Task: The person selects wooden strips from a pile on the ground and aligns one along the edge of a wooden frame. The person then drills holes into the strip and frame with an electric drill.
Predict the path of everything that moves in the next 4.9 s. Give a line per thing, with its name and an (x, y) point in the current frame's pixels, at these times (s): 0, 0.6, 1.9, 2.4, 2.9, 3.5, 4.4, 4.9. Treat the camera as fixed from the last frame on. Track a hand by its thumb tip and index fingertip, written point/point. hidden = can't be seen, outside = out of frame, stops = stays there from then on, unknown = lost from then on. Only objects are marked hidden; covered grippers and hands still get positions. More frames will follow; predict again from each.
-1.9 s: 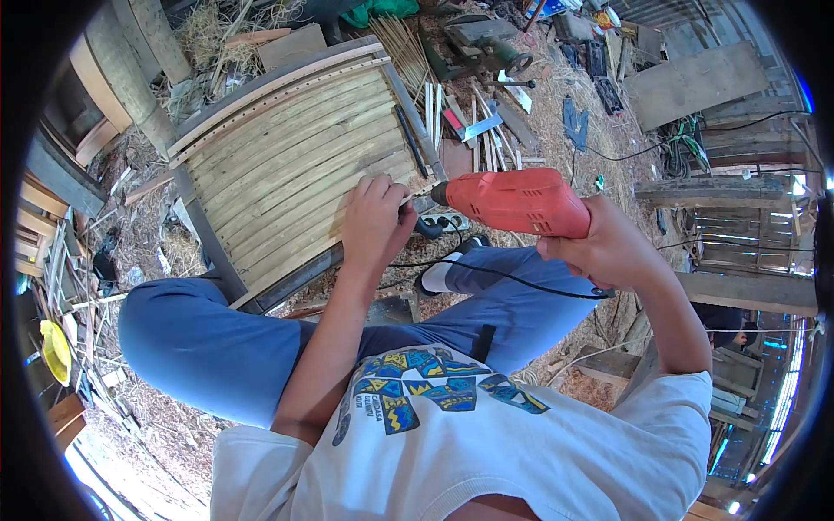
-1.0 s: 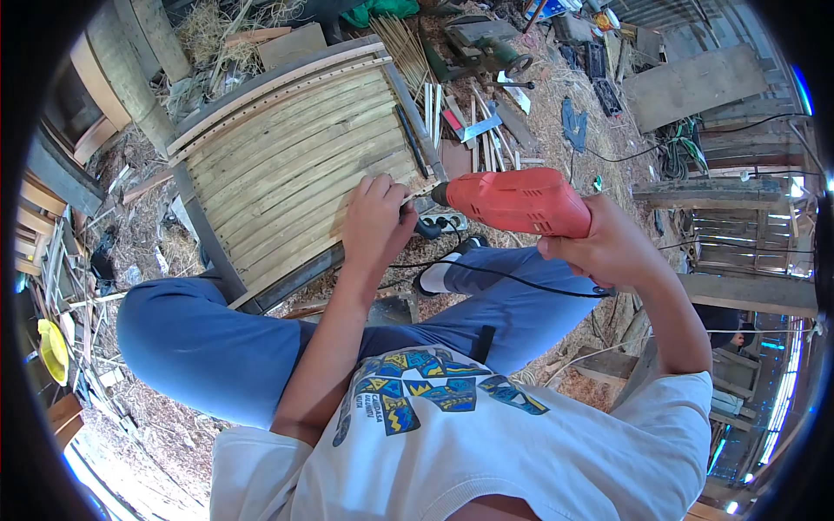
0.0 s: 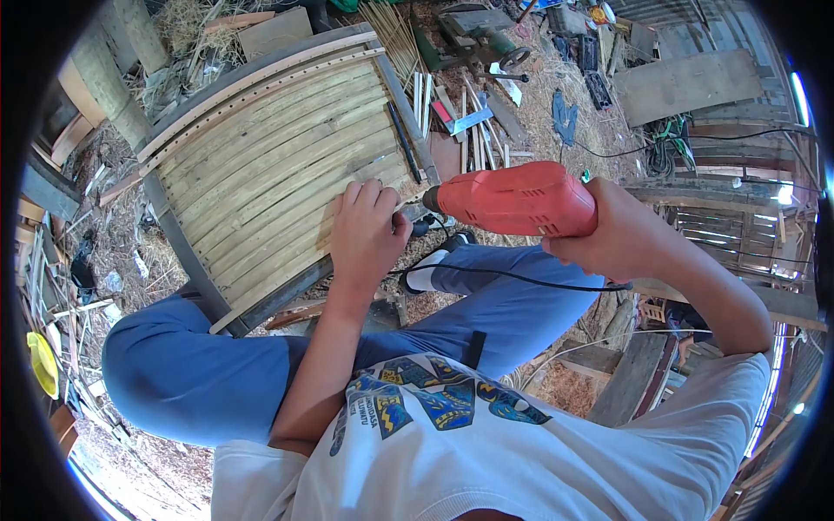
right hand: (550, 247)/(571, 239) (548, 257)/(566, 228) (555, 247)/(578, 212) (559, 248)/(575, 234) (557, 249)/(576, 224) (549, 255)/(578, 236) (553, 247)/(576, 217) (556, 248)/(571, 223)

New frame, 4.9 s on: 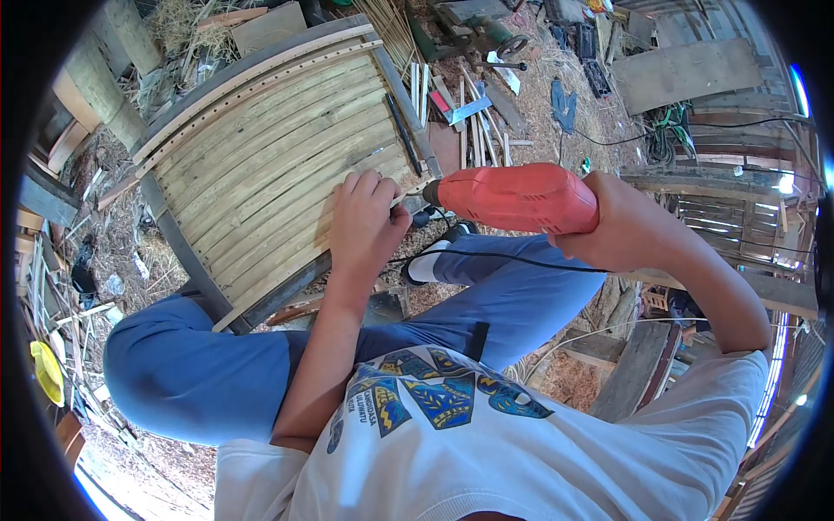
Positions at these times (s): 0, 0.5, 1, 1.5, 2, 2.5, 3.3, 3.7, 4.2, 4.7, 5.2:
red electric drill: (520, 199) (515, 203) (514, 205) (514, 202) (510, 206) (511, 207) (511, 206) (509, 208) (511, 207) (520, 206) (578, 178)
right hand: (560, 238)/(575, 212) (559, 238)/(564, 227) (564, 239)/(568, 222) (554, 244)/(568, 209) (563, 237)/(567, 222) (561, 239)/(564, 227) (560, 235)/(562, 222) (561, 237)/(566, 224) (560, 239)/(563, 227) (558, 250)/(563, 234) (588, 236)/(588, 233)

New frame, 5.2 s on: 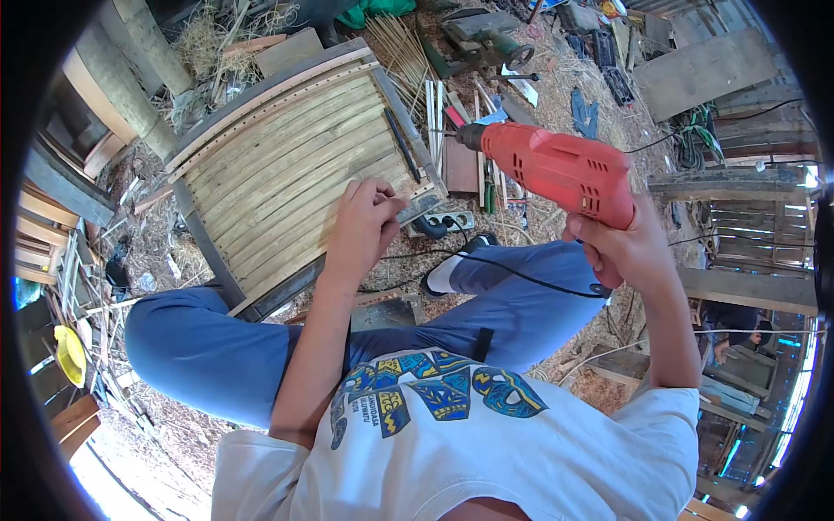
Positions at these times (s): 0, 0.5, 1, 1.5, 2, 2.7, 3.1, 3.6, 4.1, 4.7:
red electric drill: (558, 169) (539, 200) (544, 202) (545, 205) (527, 225) (502, 222) (500, 220) (500, 222) (499, 223) (500, 210)
left hand: (393, 223)/(403, 208) (376, 222)/(375, 213) (374, 223)/(382, 206) (374, 229)/(387, 210) (380, 221)/(385, 207) (383, 222)/(379, 212) stops
right hand: (572, 228)/(575, 226) (555, 256)/(554, 246) (555, 261)/(556, 250) (556, 266)/(558, 253) (547, 278)/(545, 267) (526, 278)/(530, 264) (524, 275)/(527, 262) (524, 276)/(527, 263) (525, 278)/(528, 266) (527, 256)/(544, 245)

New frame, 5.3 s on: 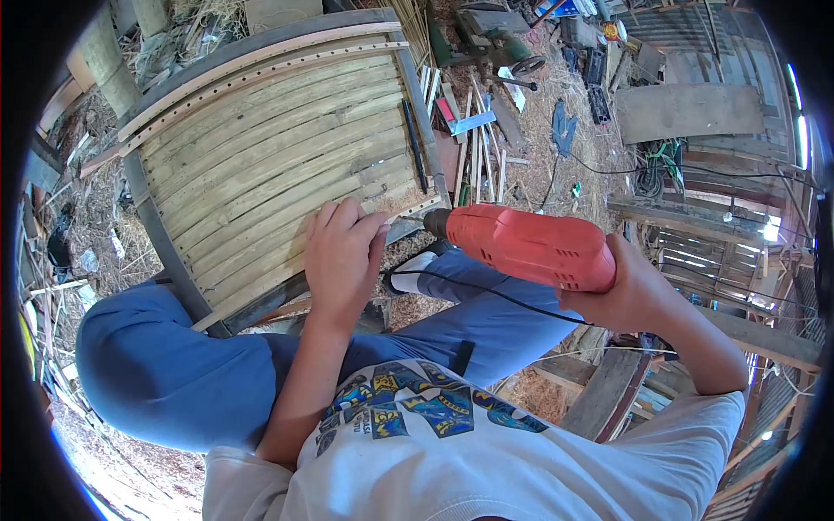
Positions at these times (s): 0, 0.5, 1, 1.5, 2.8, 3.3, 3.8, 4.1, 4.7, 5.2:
right hand: (561, 298)/(582, 259) (563, 294)/(578, 276) (552, 311)/(570, 267) (564, 292)/(574, 275) (560, 306)/(566, 300) (561, 306)/(567, 297) (563, 306)/(566, 292) (556, 308)/(567, 280) (559, 305)/(566, 286) (557, 308)/(567, 275)

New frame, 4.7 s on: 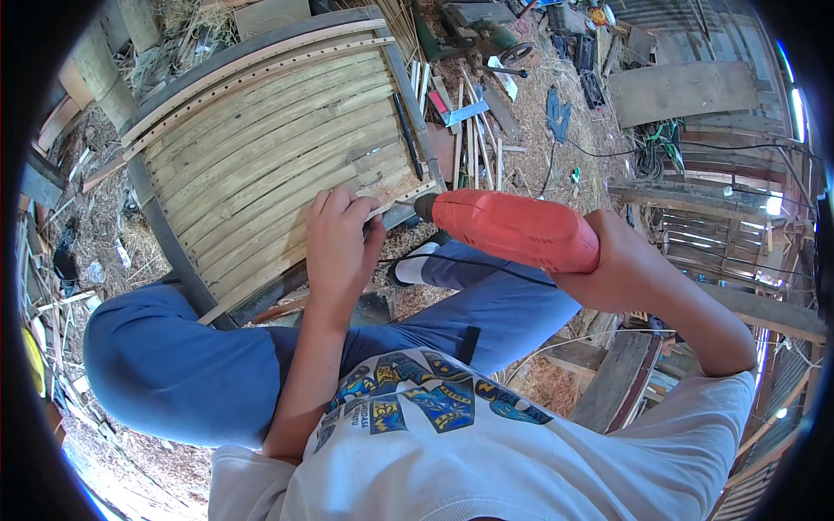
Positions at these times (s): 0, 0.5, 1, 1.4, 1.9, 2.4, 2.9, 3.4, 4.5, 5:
red electric drill: (516, 229) (514, 227) (515, 221) (513, 222) (514, 219) (513, 219) (509, 220) (509, 220) (569, 167) (546, 186)
thin wooden strip with drilled holes: (310, 249) (311, 249) (311, 248) (312, 248) (312, 248) (313, 247) (312, 248) (308, 250) (336, 237) (348, 242)
right hand: (557, 273)/(562, 255) (555, 277)/(563, 245) (563, 259)/(566, 244) (563, 259)/(566, 245) (563, 255)/(566, 241) (559, 253)/(563, 239) (559, 253)/(563, 237) (561, 256)/(562, 242) (566, 196)/(555, 185) (545, 213)/(536, 203)

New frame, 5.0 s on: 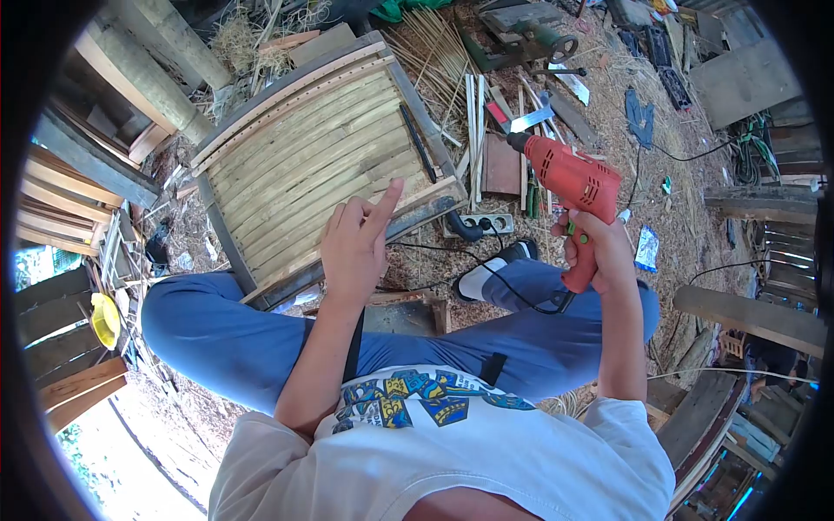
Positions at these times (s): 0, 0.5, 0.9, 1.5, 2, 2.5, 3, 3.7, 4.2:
red electric drill: (575, 181) (579, 186) (570, 188) (522, 245) (502, 250) stops
thin wooden strip with drilled holes: (344, 240) (355, 232) (349, 236) (333, 239) stops
left hand: (381, 225)/(402, 179) (396, 221)/(402, 203) (397, 220)/(395, 208) (388, 218)/(384, 209) stops
right hand: (573, 213)/(567, 202) (576, 220)/(570, 209) (570, 231)/(564, 212) (536, 314)/(539, 304) (519, 318)/(522, 307) (512, 312)/(521, 307) (522, 309)/(517, 304) (519, 310)/(516, 309) (523, 318)/(522, 309)

